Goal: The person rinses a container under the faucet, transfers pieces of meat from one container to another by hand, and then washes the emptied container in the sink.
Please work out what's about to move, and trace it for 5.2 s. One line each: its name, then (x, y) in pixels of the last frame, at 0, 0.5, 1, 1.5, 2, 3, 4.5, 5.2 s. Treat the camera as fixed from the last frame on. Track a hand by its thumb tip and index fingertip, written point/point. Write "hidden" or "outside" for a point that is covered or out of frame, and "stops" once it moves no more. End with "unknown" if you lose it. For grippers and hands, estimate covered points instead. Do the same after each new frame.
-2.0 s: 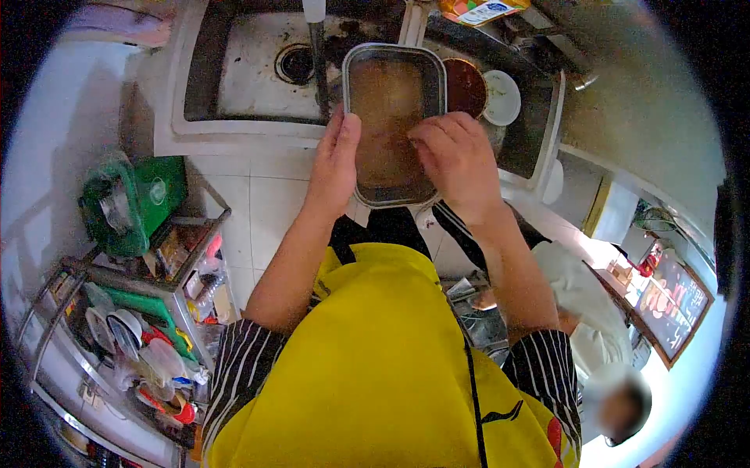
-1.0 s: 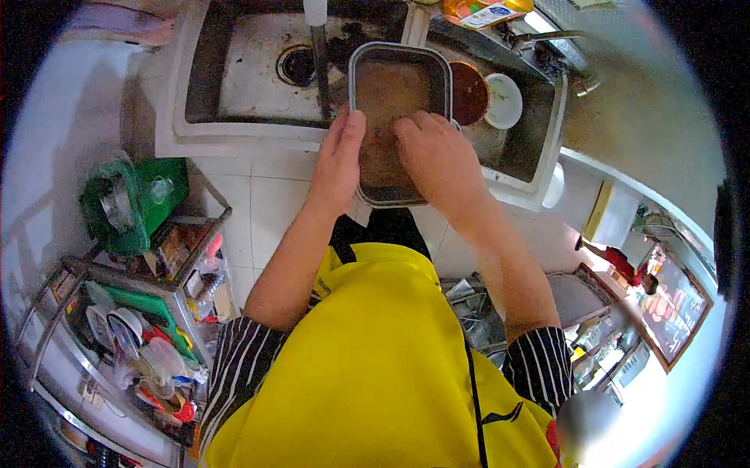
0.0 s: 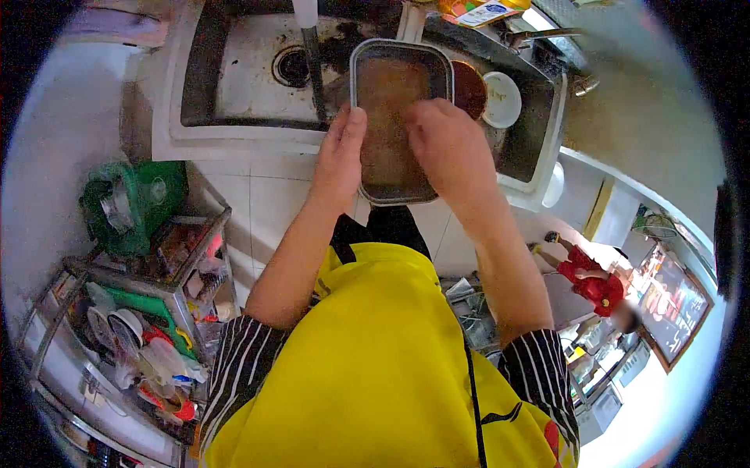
gray rectangular container: (401, 121) (406, 123) (382, 117) (366, 117) (378, 120) (374, 122) (487, 144) (515, 167)
left hand: (355, 112)/(356, 107) (360, 114)/(371, 108) (333, 110)/(351, 106) (318, 110)/(339, 104) (328, 112)/(351, 106) (325, 113)/(350, 108) (470, 138)/(449, 111) (504, 166)/(496, 168)
right hand: (416, 129)/(418, 122) (387, 148)/(389, 143) (466, 154)/(472, 148) (442, 155)/(439, 144) (389, 180)/(385, 172) (460, 151)/(463, 140) (511, 175)/(497, 157) (537, 190)/(527, 183)

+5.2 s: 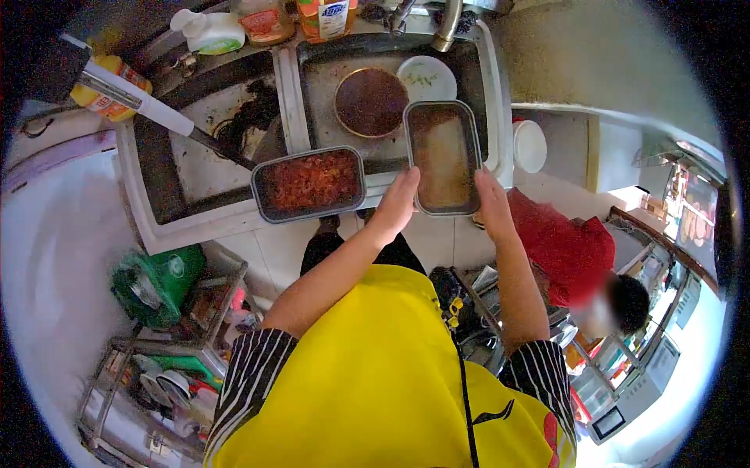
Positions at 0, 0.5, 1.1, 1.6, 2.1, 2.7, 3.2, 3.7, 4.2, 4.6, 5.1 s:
gray rectangular container: (443, 158) (425, 140) (335, 156) (438, 140) (473, 94) (454, 85) (461, 95) (479, 89) (451, 117) (424, 116) (420, 130)
left hand: (416, 168)/(422, 167) (399, 151)/(422, 154) (389, 149)/(420, 141) (400, 129)/(401, 131) (392, 28)/(383, 23) (380, 21)/(380, 30) (390, 32)/(378, 25) (438, 127)/(422, 111) (416, 150)/(437, 151) (417, 147)/(438, 141) (423, 154)/(452, 159)
right hand: (479, 172)/(475, 165) (464, 138)/(466, 135) (370, 137)/(419, 117) (484, 156)/(484, 145) (483, 132)/(473, 118) (467, 120)/(454, 110) (476, 129)/(462, 124) (482, 130)/(476, 120) (466, 125)/(463, 114) (411, 108)/(433, 103) (449, 129)/(455, 104)

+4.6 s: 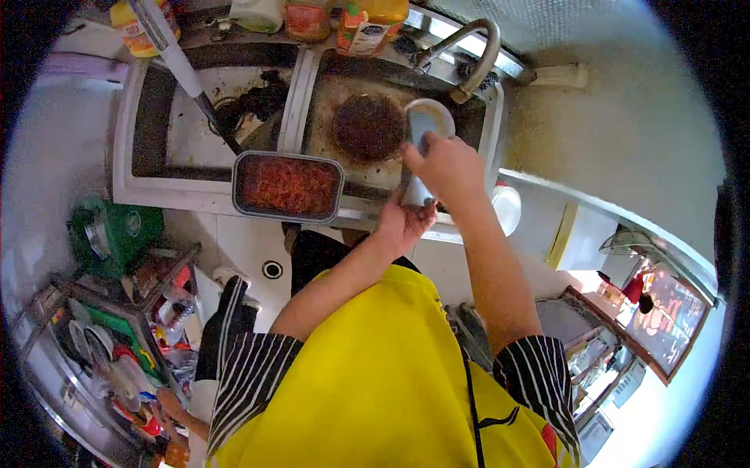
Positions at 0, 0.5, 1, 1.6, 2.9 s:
gray rectangular container: (420, 158) (412, 169) (433, 183) (398, 192) (220, 206)
gray rectangular container of red meat: (288, 186) (288, 186) (288, 186) (287, 183) (257, 231)
left hand: (400, 184)/(422, 184) (403, 192)/(429, 205) (236, 181)/(215, 168) (240, 165)/(236, 166) (189, 254)/(207, 236)
right hand: (408, 147)/(429, 148) (436, 176)/(449, 155) (458, 212)/(470, 190) (438, 212)/(454, 194) (356, 153)/(352, 133)

